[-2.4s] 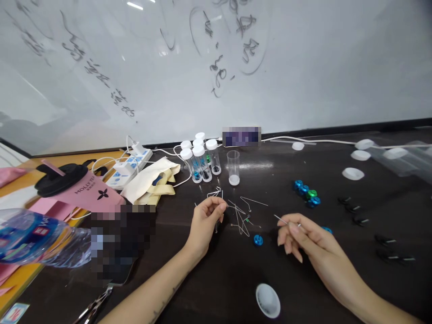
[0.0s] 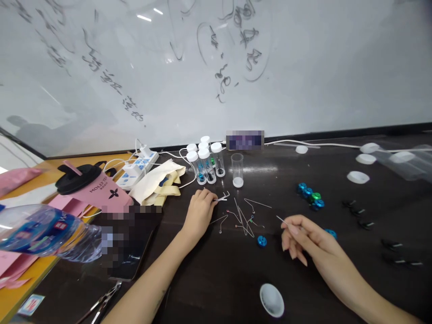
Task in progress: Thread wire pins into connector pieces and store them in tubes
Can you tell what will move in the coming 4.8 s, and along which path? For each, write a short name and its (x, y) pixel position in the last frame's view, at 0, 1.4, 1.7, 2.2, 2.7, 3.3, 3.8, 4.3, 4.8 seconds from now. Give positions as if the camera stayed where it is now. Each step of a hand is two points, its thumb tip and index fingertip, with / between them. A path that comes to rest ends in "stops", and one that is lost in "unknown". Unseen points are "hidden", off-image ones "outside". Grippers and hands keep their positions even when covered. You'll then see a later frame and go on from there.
bent wire pin: (221, 219) (221, 219) (221, 219) (221, 219) (221, 219) (221, 219) (221, 219) (223, 224) (218, 227)
left hand: (215, 201)/(218, 201) (245, 231)/(249, 232) (264, 249)/(266, 236) (249, 234)/(253, 224) (224, 215)/(234, 207) (209, 205)/(218, 197) (207, 219)/(210, 222) (215, 211)/(219, 216) (221, 210)/(222, 216)

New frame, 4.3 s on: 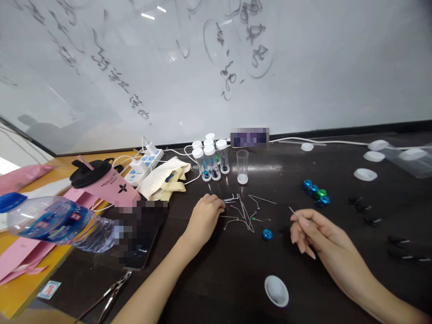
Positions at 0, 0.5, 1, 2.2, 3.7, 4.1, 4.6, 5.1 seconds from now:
small silver hex key: (293, 212) (292, 212) (293, 212) (293, 212) (355, 190) (360, 187) (340, 190) (357, 193)
small white dish: (276, 291) (276, 291) (276, 291) (276, 291) (277, 292) (276, 281) stops
left hand: (221, 207)/(225, 211) (226, 206)/(228, 211) (223, 205)/(227, 212) (154, 274)/(182, 246) (283, 323)/(264, 273) (286, 307)/(275, 272) (269, 266)/(252, 257) (266, 260)/(248, 258)
right hand: (297, 217)/(291, 219) (297, 217)/(290, 219) (299, 217)/(292, 220) (298, 216)/(291, 220) (358, 196)/(348, 200) (359, 192)/(350, 196) (348, 196)/(353, 205) (380, 198)/(385, 191)

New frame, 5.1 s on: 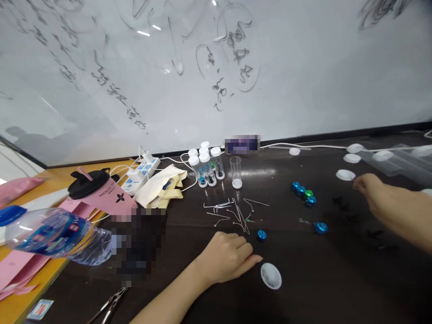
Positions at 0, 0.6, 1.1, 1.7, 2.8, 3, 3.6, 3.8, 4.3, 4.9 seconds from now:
small silver hex key: (336, 191) (351, 193) (309, 200) hidden hidden hidden hidden hidden hidden hidden
black connector piece: (344, 208) (346, 204) (308, 205) hidden (275, 231) stops
left hand: (260, 259)/(244, 259) (258, 256)/(243, 257) (228, 221)/(226, 222) (285, 304)/(265, 267) (269, 291)/(271, 271) (271, 291)/(272, 273) (272, 291)/(274, 278) (272, 293)/(274, 278) (272, 294)/(274, 277) (276, 292)/(273, 274)
right hand: (357, 196)/(361, 189) (348, 201)/(362, 209) (321, 206)/(318, 202) (281, 231)/(276, 227) (292, 265)/(275, 266) (291, 266)/(276, 272) (293, 276)/(274, 275) (291, 276)/(272, 276) (292, 275)/(274, 277) (288, 274)/(275, 274)

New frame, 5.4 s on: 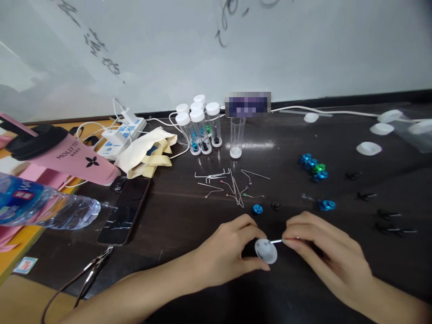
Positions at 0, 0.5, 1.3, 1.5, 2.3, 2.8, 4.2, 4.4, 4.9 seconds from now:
small silver hex key: (277, 241) (287, 219) (277, 220) (276, 217) (268, 219) (268, 219) (267, 222) stops
blue round connector with wire pin: (257, 209) (257, 209) (255, 214) (253, 211) (254, 216) (248, 216) (254, 217) stops
left hand: (277, 275)/(272, 245) (257, 220)/(259, 206) (261, 223)/(260, 212) (260, 219)/(260, 204) (260, 220)/(264, 213) (265, 232)/(256, 216) (262, 229)/(261, 215) (262, 227)/(257, 217) (264, 227)/(261, 219)
right hand: (289, 238)/(284, 243) (295, 214)/(295, 222) (290, 216)/(286, 220) (287, 215)/(286, 220) (282, 223)/(279, 226) (282, 223)/(278, 226) (280, 226)/(276, 227) (281, 225)/(277, 228) (280, 224)/(274, 227)

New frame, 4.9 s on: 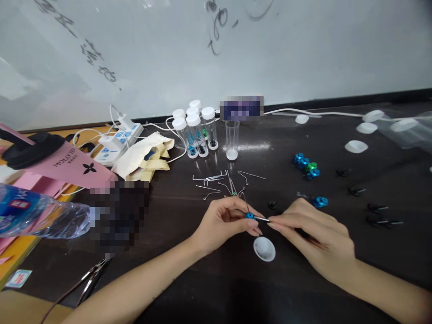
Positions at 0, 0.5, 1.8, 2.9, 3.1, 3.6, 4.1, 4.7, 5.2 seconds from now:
small silver hex key: (262, 219) (262, 221) (264, 219) (261, 219) (260, 219) (259, 220) (258, 221) (254, 215) (254, 214)
blue round connector with wire pin: (250, 217) (250, 218) (244, 215) (246, 216) (246, 215) (244, 216) (243, 217) (240, 214) (241, 214)
left hand: (261, 225)/(257, 217) (261, 227)/(260, 221) (257, 219)/(256, 220) (259, 224)/(257, 219) (260, 224)/(256, 219) (256, 223)/(256, 219) (256, 224)/(255, 224) (254, 218)/(252, 219) (255, 219)/(252, 217)
right hand: (276, 221)/(269, 224) (275, 225)/(269, 226) (269, 224)/(262, 215) (284, 223)/(271, 220) (285, 226)/(269, 222) (284, 229)/(268, 224) (285, 231)/(268, 225) (273, 228)/(260, 212) (282, 227)/(265, 213)

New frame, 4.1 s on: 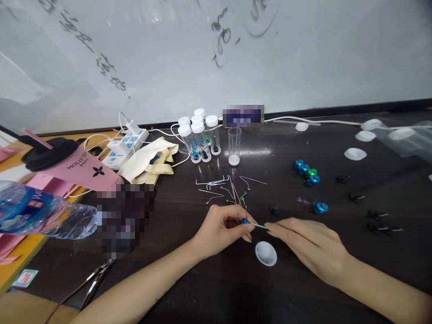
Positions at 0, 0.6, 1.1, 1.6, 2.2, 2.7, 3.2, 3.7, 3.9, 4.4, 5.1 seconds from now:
small silver hex key: (260, 226) (255, 220) (256, 218) (256, 222) (259, 224) (258, 224) (260, 225) (259, 226) (259, 225) (253, 218) (259, 225)
left hand: (258, 228)/(256, 228) (256, 222)/(254, 223) (257, 223)/(254, 221) (256, 225)/(256, 225) (257, 228)/(255, 228) (259, 225)/(254, 227) (259, 229)/(256, 226) (260, 230)/(257, 228) (260, 230)/(257, 229) (256, 220)/(251, 221) (258, 228)/(255, 229)
right hand: (286, 235)/(269, 230) (274, 233)/(261, 217) (283, 232)/(266, 218) (282, 232)/(262, 223) (281, 231)/(263, 221) (288, 238)/(268, 228) (288, 235)/(269, 230) (281, 230)/(266, 228) (280, 233)/(266, 225) (282, 231)/(262, 221) (286, 232)/(263, 224)

